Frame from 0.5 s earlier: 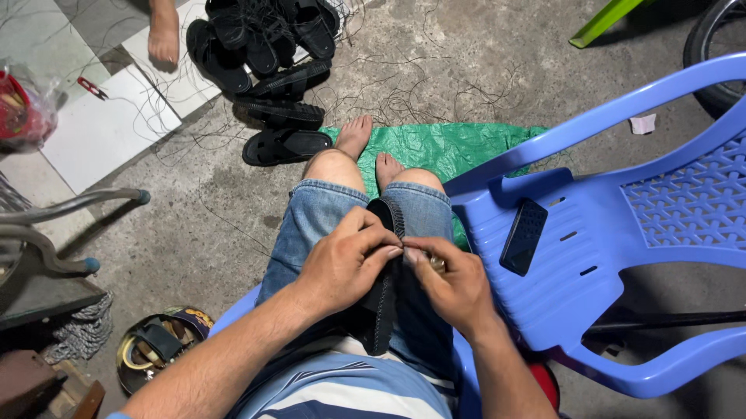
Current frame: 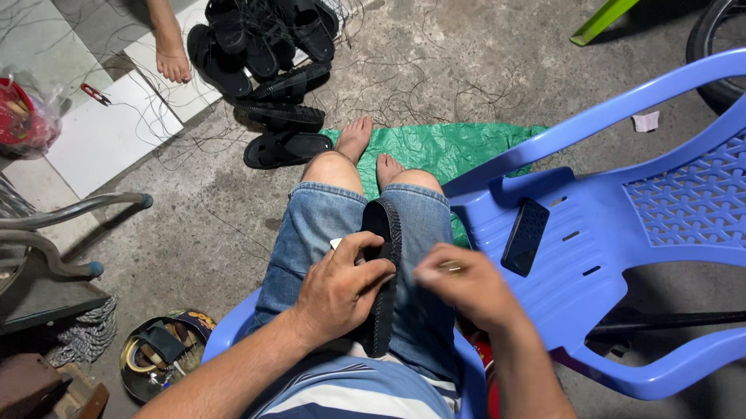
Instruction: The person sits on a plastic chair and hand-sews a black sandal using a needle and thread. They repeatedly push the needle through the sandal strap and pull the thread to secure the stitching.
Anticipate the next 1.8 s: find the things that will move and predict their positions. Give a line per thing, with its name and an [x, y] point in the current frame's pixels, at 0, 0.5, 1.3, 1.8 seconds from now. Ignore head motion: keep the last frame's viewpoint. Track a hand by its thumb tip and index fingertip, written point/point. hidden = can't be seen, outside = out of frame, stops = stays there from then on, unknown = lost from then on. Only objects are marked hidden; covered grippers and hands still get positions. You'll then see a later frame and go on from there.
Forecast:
brass-handled sewing needle: [450, 268] [430, 259] [432, 258] hidden
left hand: [388, 274]/[392, 269] [345, 254]/[351, 240] [361, 225]/[381, 221] [232, 184]/[219, 202]
right hand: [435, 266]/[441, 265] [415, 258]/[413, 240] [405, 249]/[400, 243] [471, 298]/[458, 276]

